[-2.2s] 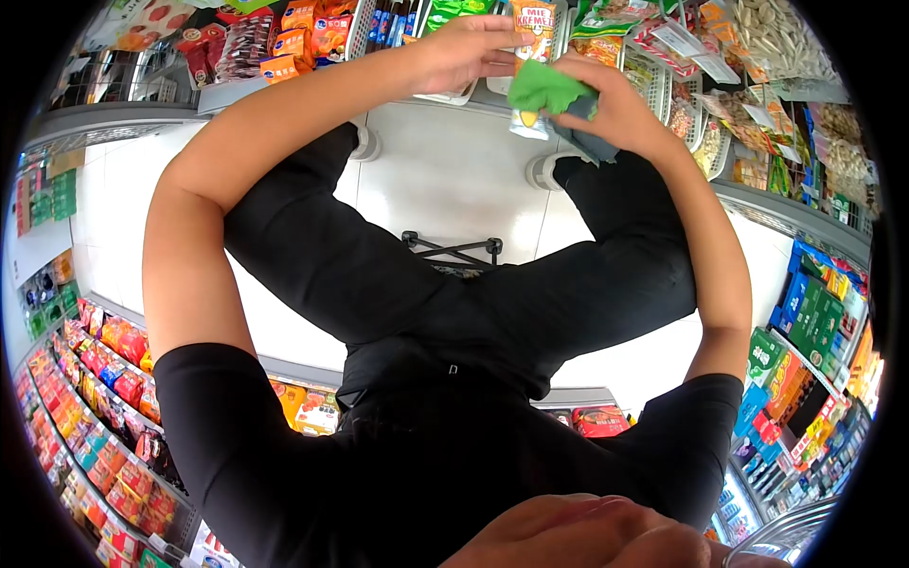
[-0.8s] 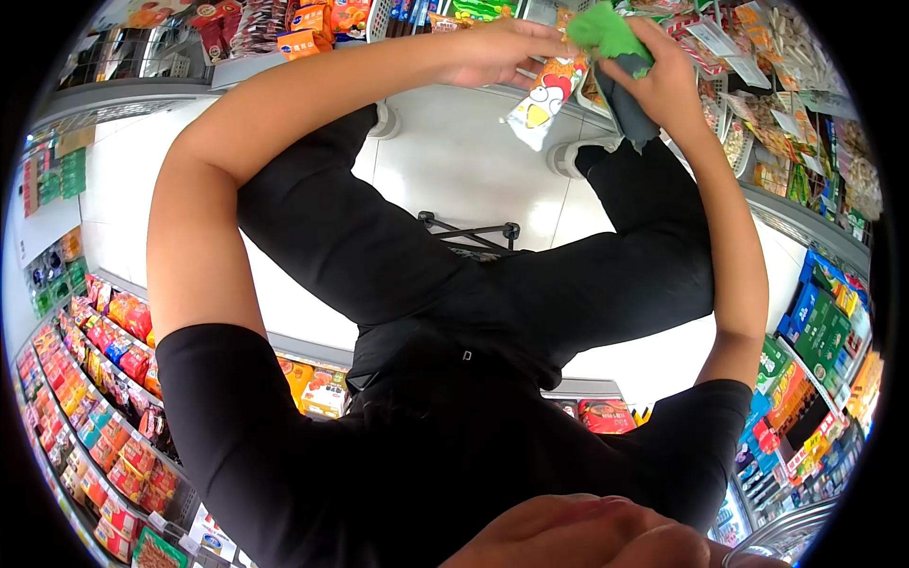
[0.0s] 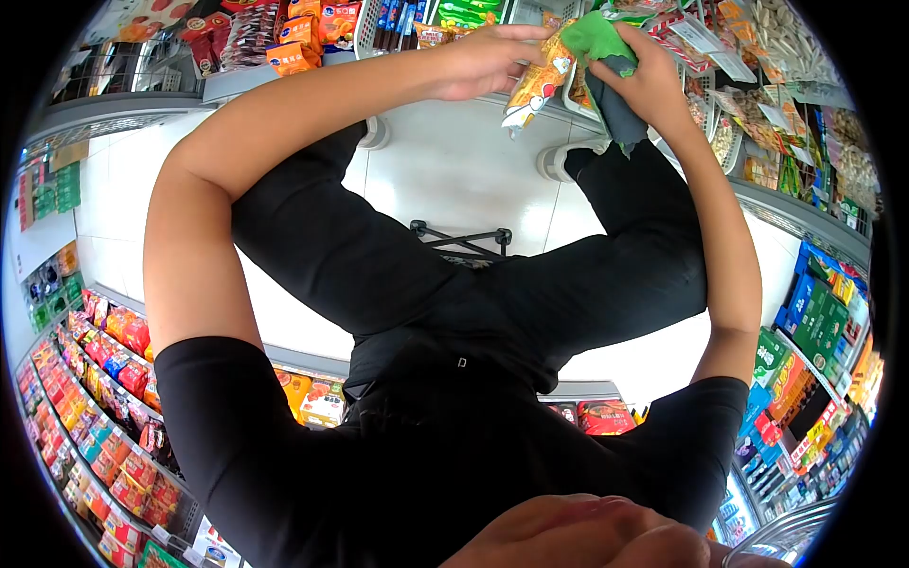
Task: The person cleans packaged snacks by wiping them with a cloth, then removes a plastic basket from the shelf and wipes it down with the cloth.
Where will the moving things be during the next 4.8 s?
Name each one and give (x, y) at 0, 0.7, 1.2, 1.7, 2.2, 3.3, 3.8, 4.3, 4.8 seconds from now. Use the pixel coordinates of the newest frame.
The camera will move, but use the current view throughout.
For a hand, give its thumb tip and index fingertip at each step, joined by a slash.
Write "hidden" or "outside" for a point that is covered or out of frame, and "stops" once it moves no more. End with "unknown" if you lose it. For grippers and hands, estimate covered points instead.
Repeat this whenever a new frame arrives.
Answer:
green and grey cloth: (606, 62) (616, 54) (608, 53) (618, 53) (607, 56) (582, 90) (590, 71) (602, 73) (606, 84)
orange chicken-print snack packet: (541, 78) (550, 81) (543, 58) (545, 73) (538, 76) (527, 67) (518, 104) (507, 112) (463, 132)
left hand: (546, 58)/(555, 41) (558, 63)/(563, 38) (540, 20)/(560, 26) (551, 37)/(564, 50) (539, 32)/(549, 42) (541, 30)/(544, 30) (554, 94)/(553, 70) (532, 121)/(530, 99) (503, 144)/(489, 143)
right hand: (594, 60)/(606, 27) (599, 54)/(607, 21) (594, 61)/(600, 27) (602, 51)/(612, 21) (591, 65)/(600, 33) (577, 105)/(564, 58) (583, 70)/(585, 32) (602, 76)/(598, 35) (600, 95)/(594, 65)

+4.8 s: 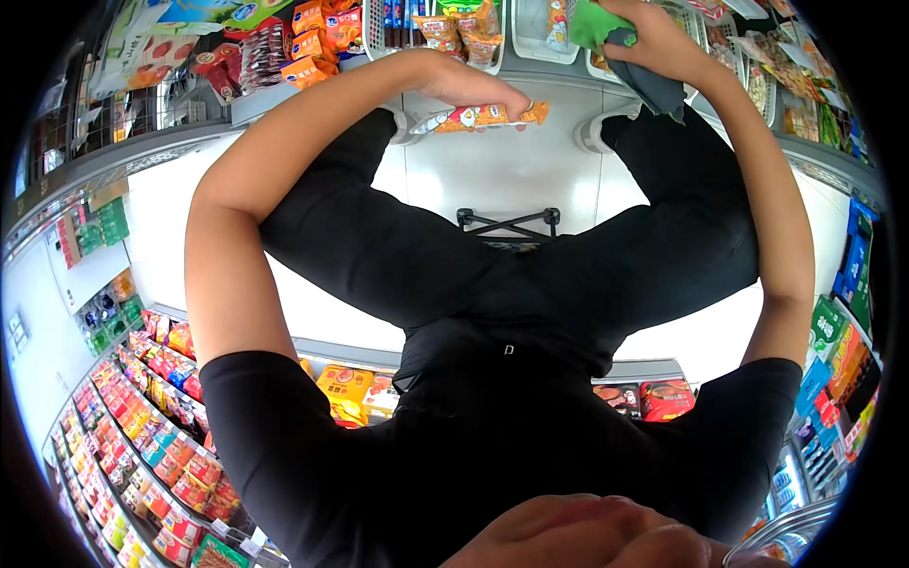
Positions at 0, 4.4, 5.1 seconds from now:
green and grey cloth: (614, 43) (660, 86) (588, 48)
orange chicken-print snack packet: (480, 116) hidden (471, 15)
left hand: (521, 122)/(510, 123) (503, 55)/(509, 33) (491, 26)/(493, 2)
right hand: (609, 55)/(596, 24) (625, 50)/(627, 29) (564, 41)/(572, 19)

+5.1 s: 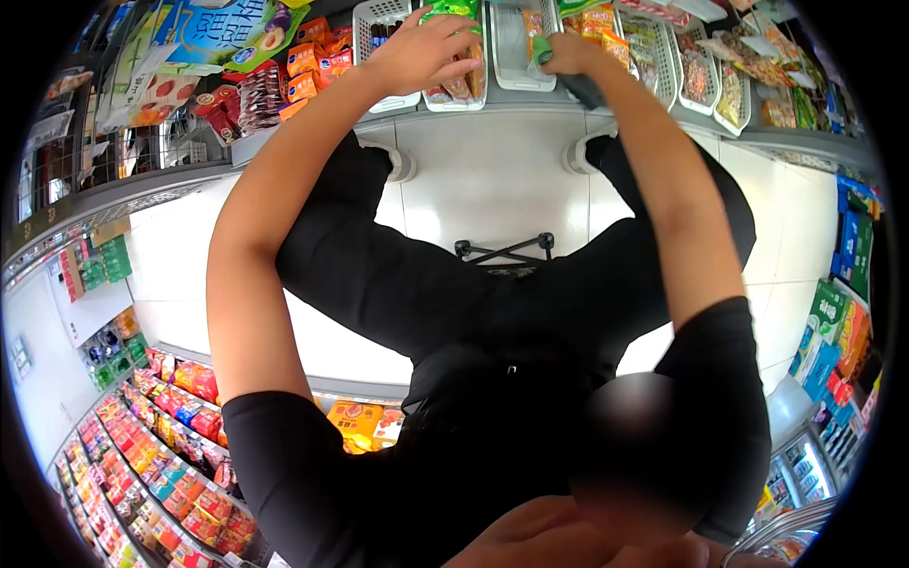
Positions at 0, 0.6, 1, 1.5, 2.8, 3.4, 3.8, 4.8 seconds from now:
green and grey cloth: (565, 74) (530, 87) (533, 82) (608, 96) (635, 103) (583, 44) (550, 67) (582, 49)
orange chicken-print snack packet: (533, 28) (533, 28) (513, 20) (481, 80) (483, 126) (472, 125) (447, 147) (440, 144)
left hand: (473, 63)/(474, 40) (419, 31)/(417, 11) (423, 33)/(419, 13) (474, 55)/(446, 57) (520, 99)/(515, 95) (528, 79)/(532, 83) (534, 95)/(541, 83) (541, 104)/(555, 84)
right hand: (543, 70)/(548, 47) (507, 70)/(525, 63) (512, 62)/(533, 62) (571, 93)/(576, 76) (609, 100)/(601, 77) (573, 53)/(564, 15) (547, 80)/(528, 42) (570, 49)/(567, 16)

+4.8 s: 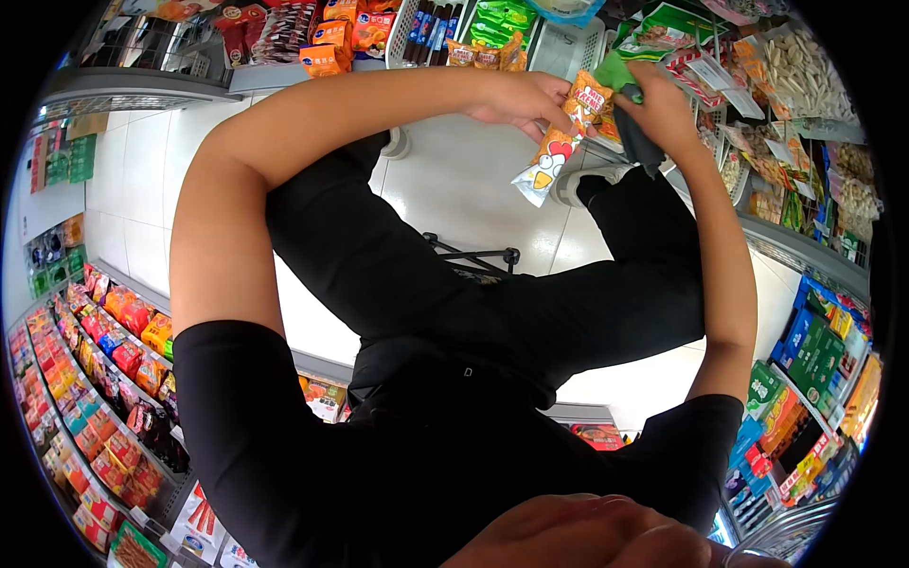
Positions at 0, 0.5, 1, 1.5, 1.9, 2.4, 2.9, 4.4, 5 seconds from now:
green and grey cloth: (625, 97) (609, 93) (613, 97) (595, 104) (577, 131) (569, 152) (603, 134) (576, 108) (629, 84)
orange chicken-print snack packet: (562, 138) (560, 136) (564, 129) (569, 123) (556, 91) (549, 86) (555, 78) (537, 97) (550, 88)
left hand: (578, 131)/(592, 118) (581, 119)/(585, 112) (584, 108)/(588, 99) (568, 67)/(582, 88) (557, 54)/(568, 73) (544, 48)/(558, 73) (540, 32)/(561, 55) (572, 44)/(582, 74) (570, 49)/(575, 76)
right hand: (614, 93)/(624, 63) (602, 96)/(603, 62) (604, 99)/(603, 64) (590, 114)/(585, 73) (576, 139)/(562, 100) (575, 163)/(554, 126) (609, 149)/(594, 109) (571, 124)/(568, 78) (616, 72)/(626, 49)

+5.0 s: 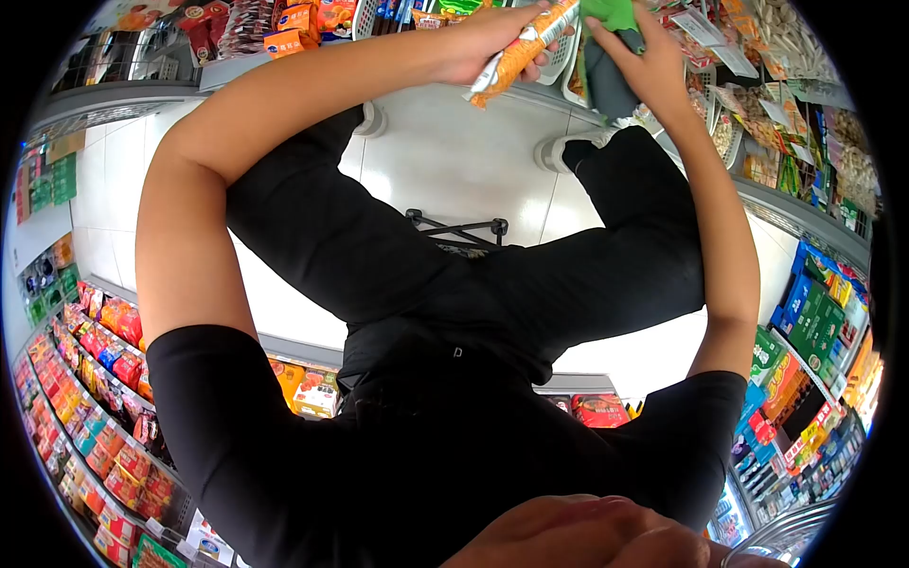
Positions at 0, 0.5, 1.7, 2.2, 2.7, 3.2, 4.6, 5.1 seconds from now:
green and grey cloth: (608, 40) (548, 63) (596, 42) (527, 60) (517, 77) (598, 48) (539, 154) (584, 126)
orange chicken-print snack packet: (523, 50) (500, 70) (514, 63) (492, 72) (499, 99) (510, 65) (498, 61) (491, 143)
left hand: (541, 8)/(550, 35) (537, 14)/(551, 33) (542, 23)/(545, 43) outside/(560, 17) outside/(565, 22) outside/(551, 35) (547, 16)/(548, 51) (478, 154)/(490, 137)
right hand: (592, 28)/(602, 3) (537, 78)/(545, 33) (574, 27)/outside (522, 80)/(531, 29) (523, 97)/(519, 49) (574, 37)/(590, 8) (557, 164)/(542, 138) (582, 131)/(567, 97)

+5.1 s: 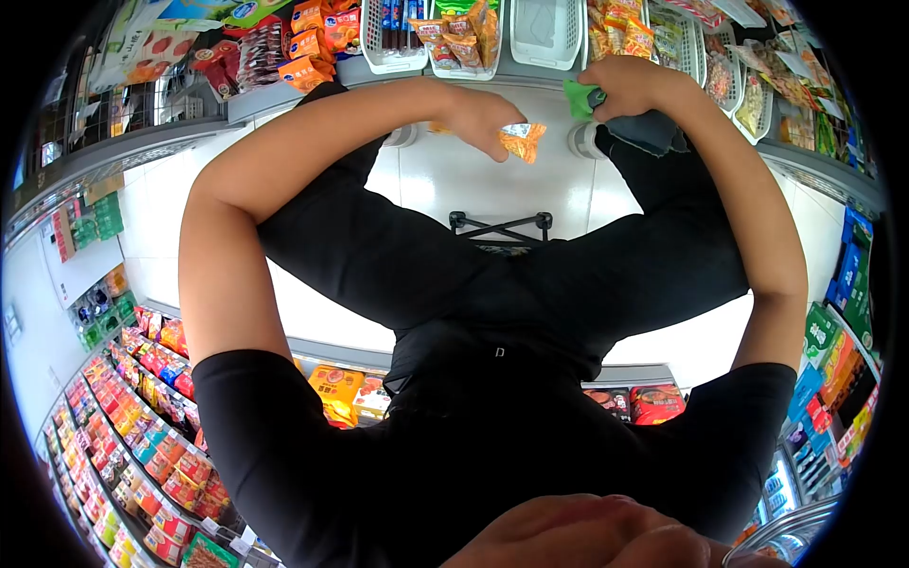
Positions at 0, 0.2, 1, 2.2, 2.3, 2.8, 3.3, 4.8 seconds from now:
green and grey cloth: (604, 108) (607, 105) (620, 97) (630, 99) stops
orange chicken-print snack packet: (514, 139) (522, 118) (470, 41) stops
left hand: (498, 154)/(509, 134) (509, 131)/(520, 106) (509, 5)/outside outside outside outside outside (492, 0)/outside
right hand: (602, 114)/(582, 80) (606, 109)/(592, 81) (610, 100)/(608, 84) (613, 98)/(612, 83) (613, 99)/(613, 82) (617, 98)/(612, 79) stops

